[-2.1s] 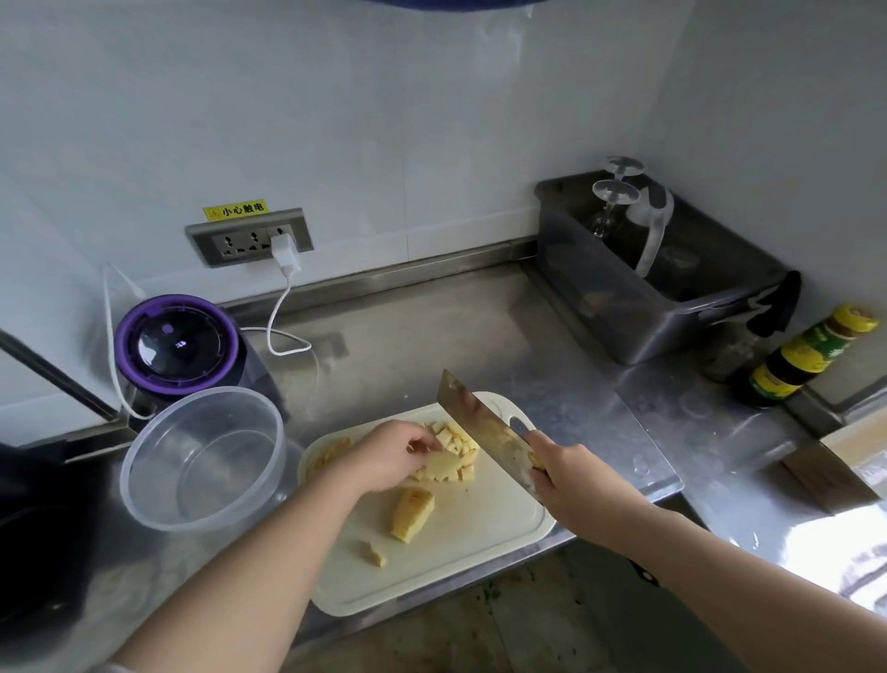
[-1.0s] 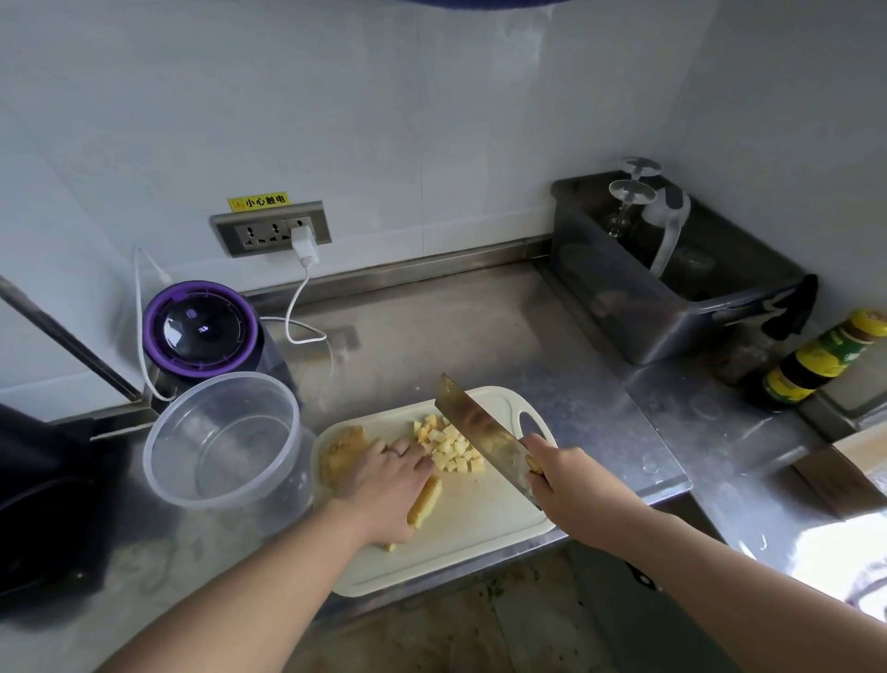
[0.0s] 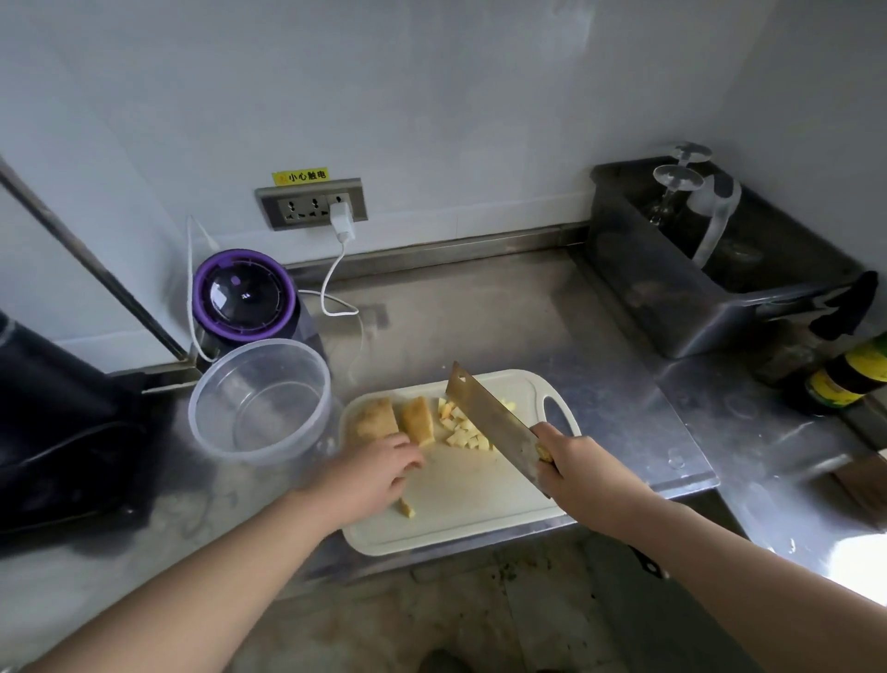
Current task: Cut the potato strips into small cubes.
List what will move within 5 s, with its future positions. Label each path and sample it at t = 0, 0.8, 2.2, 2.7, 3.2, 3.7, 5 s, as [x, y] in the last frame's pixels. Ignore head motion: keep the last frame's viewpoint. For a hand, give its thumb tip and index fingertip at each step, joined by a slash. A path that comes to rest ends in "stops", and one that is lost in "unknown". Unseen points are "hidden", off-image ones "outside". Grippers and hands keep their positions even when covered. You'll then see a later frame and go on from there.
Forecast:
steel cleaver with black handle: [504, 429] [511, 480] [491, 497] [518, 478] [529, 486] [546, 451] [517, 492]
small potato strip: [405, 508] [444, 479] [430, 474] [444, 463] [463, 478] [469, 474] [463, 471]
left hand: [416, 469]/[435, 454] [447, 478]/[439, 468] [445, 474]/[439, 469] [447, 462]/[450, 443] [450, 467]/[461, 459] [473, 473]/[466, 465] [470, 468]/[460, 465]
right hand: [532, 455]/[521, 428] [553, 503]/[533, 480] [553, 530]/[517, 498] [566, 502]/[541, 478] [599, 481]/[543, 462] [618, 464]/[577, 465] [581, 520]/[550, 502]

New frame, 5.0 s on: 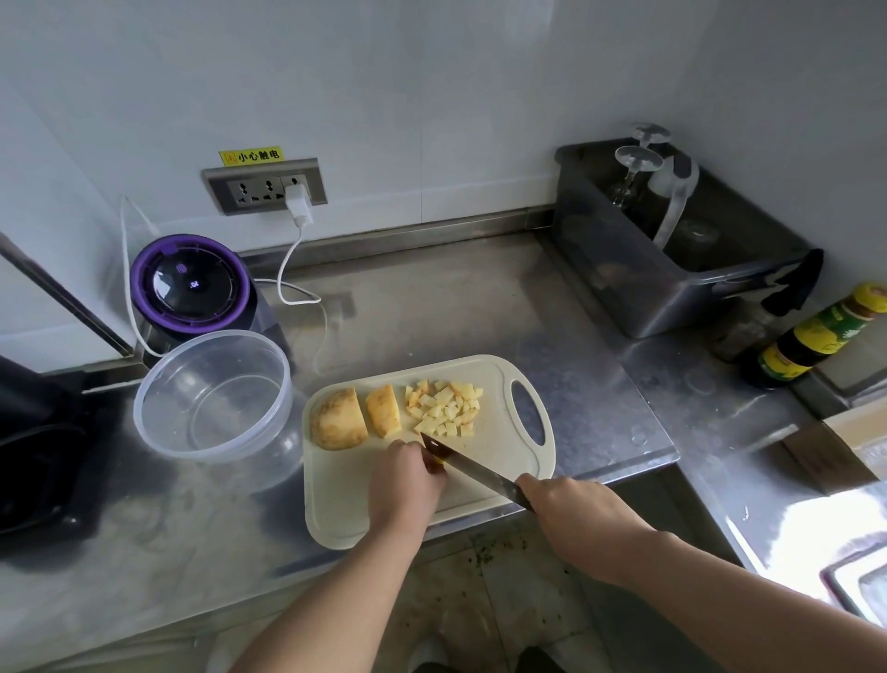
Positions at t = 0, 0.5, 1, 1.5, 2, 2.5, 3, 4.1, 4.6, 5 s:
steel cleaver with black handle: [485, 476] [486, 478] [511, 416] [514, 420] [503, 419] [497, 378] [484, 380] [465, 459] [451, 462] [448, 460]
thick potato slice: hidden hidden hidden hidden hidden hidden hidden [410, 479] [412, 453] [410, 448]
left hand: [438, 455]/[429, 453] [441, 459]/[433, 459] [448, 404]/[440, 398] [397, 375]/[421, 362] [431, 381]/[458, 385] [394, 423]/[395, 378] [382, 455]/[372, 435] [410, 470]/[397, 443] [408, 452]/[407, 444] [410, 443]/[407, 453]
right hand: [547, 500]/[518, 484] [550, 507]/[519, 484] [553, 434]/[544, 424] [565, 433]/[536, 417] [568, 429]/[524, 397] [537, 384]/[507, 369] [533, 388]/[501, 373] [508, 474]/[490, 465] [495, 487]/[472, 465] [495, 494]/[472, 470]

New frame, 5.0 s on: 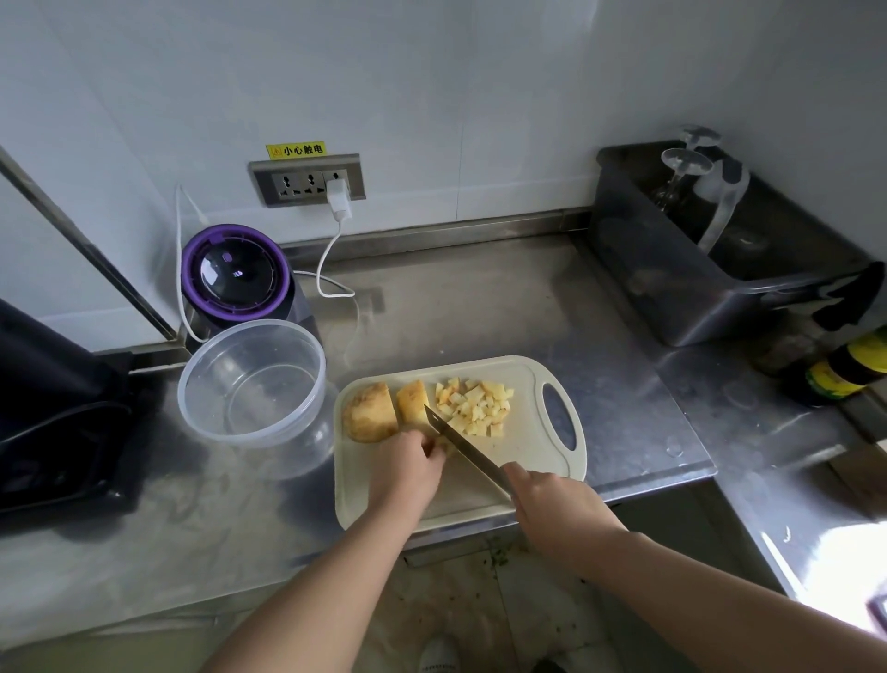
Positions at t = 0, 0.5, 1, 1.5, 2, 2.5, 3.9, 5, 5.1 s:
steel cleaver with black handle: [478, 459] [475, 460] [468, 460] [479, 458] [473, 468] [468, 466] [486, 467] [474, 478] [472, 478]
thick potato slice: [439, 445] [444, 450] [442, 450] [442, 448] [441, 454] [439, 455] [429, 456] [428, 464] [428, 463]
left hand: [440, 440]/[437, 450] [436, 442]/[434, 446] [437, 441]/[434, 444] [437, 439]/[438, 446] [439, 443]/[436, 449] [439, 444]/[436, 450] [431, 453]/[426, 439] stops
right hand: [526, 497]/[502, 471] [531, 498]/[499, 462] [524, 509]/[494, 471] [535, 501]/[502, 468] [527, 507]/[494, 469] [522, 511]/[491, 474] [545, 509]/[513, 473] [544, 521]/[508, 495] [543, 520]/[506, 493]

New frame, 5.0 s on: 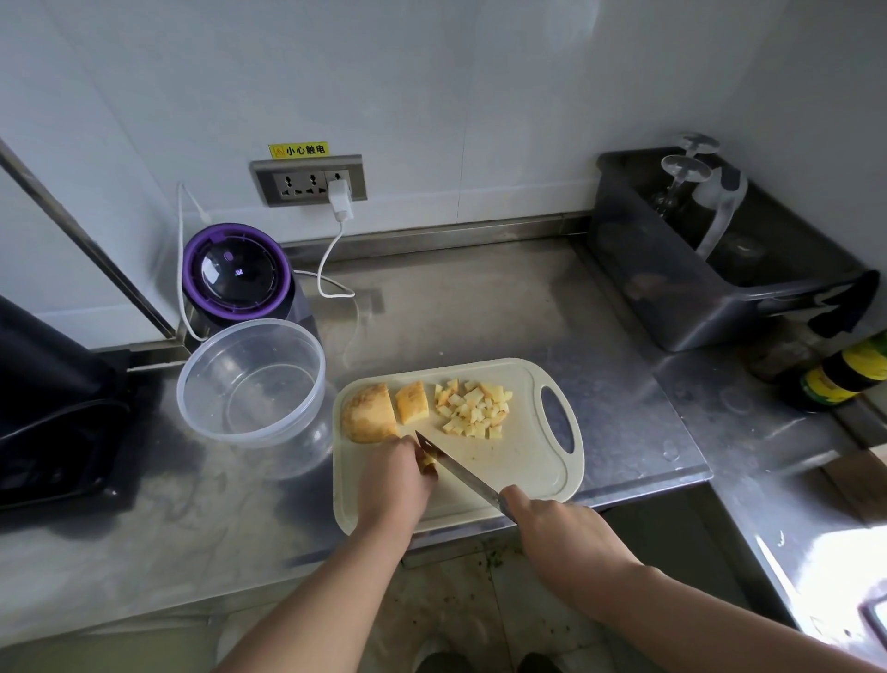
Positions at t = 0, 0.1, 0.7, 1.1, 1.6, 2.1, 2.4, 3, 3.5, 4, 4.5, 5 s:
steel cleaver with black handle: [473, 480] [471, 479] [480, 478] [510, 478] [514, 482] [502, 489] [511, 451] [468, 480] [466, 475] [456, 487] [468, 485] [523, 442]
thick potato slice: [427, 465] [427, 464] [426, 462] [443, 446] [466, 467] [422, 475] [427, 472] [428, 469] [429, 470] [421, 475] [421, 474] [465, 445]
left hand: [427, 455]/[422, 450] [426, 454]/[422, 448] [431, 454]/[423, 445] [440, 441]/[439, 427] [480, 471]/[479, 444] [424, 479]/[432, 444] [436, 468]/[430, 421] [424, 474]/[417, 464] [434, 472]/[419, 466] [424, 470]/[413, 462] [428, 468]/[416, 459] [475, 445]/[469, 433]
right hand: [542, 523]/[506, 497] [542, 522]/[505, 495] [555, 517]/[510, 485] [596, 501]/[538, 468] [626, 514]/[564, 485] [614, 513]/[557, 489] [555, 471]/[534, 458] [504, 513]/[489, 497] [516, 513]/[495, 492] [520, 534]/[487, 507] [515, 526]/[492, 501] [574, 475]/[547, 442]

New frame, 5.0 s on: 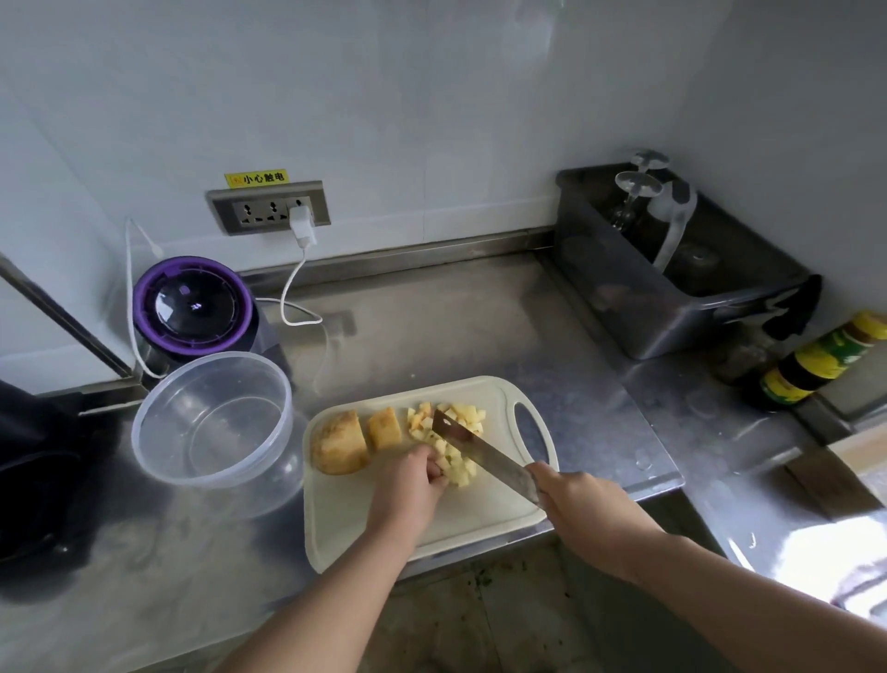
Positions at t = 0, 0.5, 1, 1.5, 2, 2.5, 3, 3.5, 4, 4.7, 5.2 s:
steel cleaver with black handle: [496, 463] [481, 490] [485, 481] [486, 481] [480, 481] [446, 492] [437, 487] [434, 483] [425, 486] [427, 487] [428, 499]
thick potato slice: hidden hidden hidden hidden [398, 500] [406, 492] [409, 481] [409, 483] [408, 485] [406, 483] [405, 490]
left hand: [450, 468]/[443, 456] [393, 423]/[390, 387] [380, 463]/[383, 436] [389, 461]/[378, 440] [402, 490]/[392, 487] [403, 498]/[394, 464] [409, 484]/[399, 460] [398, 477]/[397, 473] [402, 476]/[400, 476] [399, 475]/[399, 472] [400, 483]/[401, 481]
right hand: [548, 494]/[520, 461] [537, 500]/[498, 469] [539, 490]/[506, 463] [532, 490]/[505, 466] [520, 495]/[497, 477] [495, 521]/[469, 496] [481, 530]/[456, 496] [480, 520]/[454, 481] [479, 538]/[452, 501] [472, 532]/[445, 493] [472, 541]/[450, 502]

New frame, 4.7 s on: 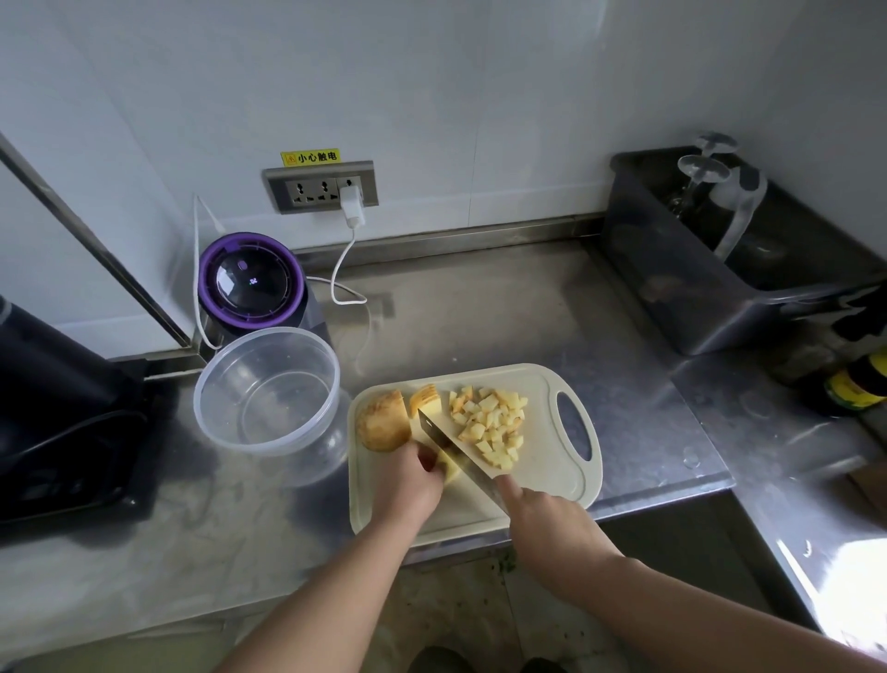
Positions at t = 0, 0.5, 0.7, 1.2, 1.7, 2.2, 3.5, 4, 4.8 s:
steel cleaver with black handle: [471, 469] [472, 480] [468, 479] [470, 474] [498, 457] [474, 493] [478, 503] [474, 502] [522, 466]
thick potato slice: [448, 463] [447, 471] [446, 467] [445, 469] [437, 467] [431, 478] [430, 481] [430, 484] [456, 478]
left hand: [441, 456]/[440, 453] [442, 463]/[443, 462] [443, 465]/[443, 466] [443, 462]/[446, 467] [446, 463]/[430, 445] [432, 479]/[423, 464] [431, 479]/[424, 473] [440, 481]/[425, 470] [464, 473]/[461, 459]
right hand: [516, 516]/[489, 476] [516, 524]/[493, 486] [518, 533]/[491, 489] [508, 522]/[485, 481] [543, 496]/[519, 453] [528, 532]/[501, 506] [538, 546]/[504, 519] [533, 544]/[498, 512] [601, 509]/[553, 467]

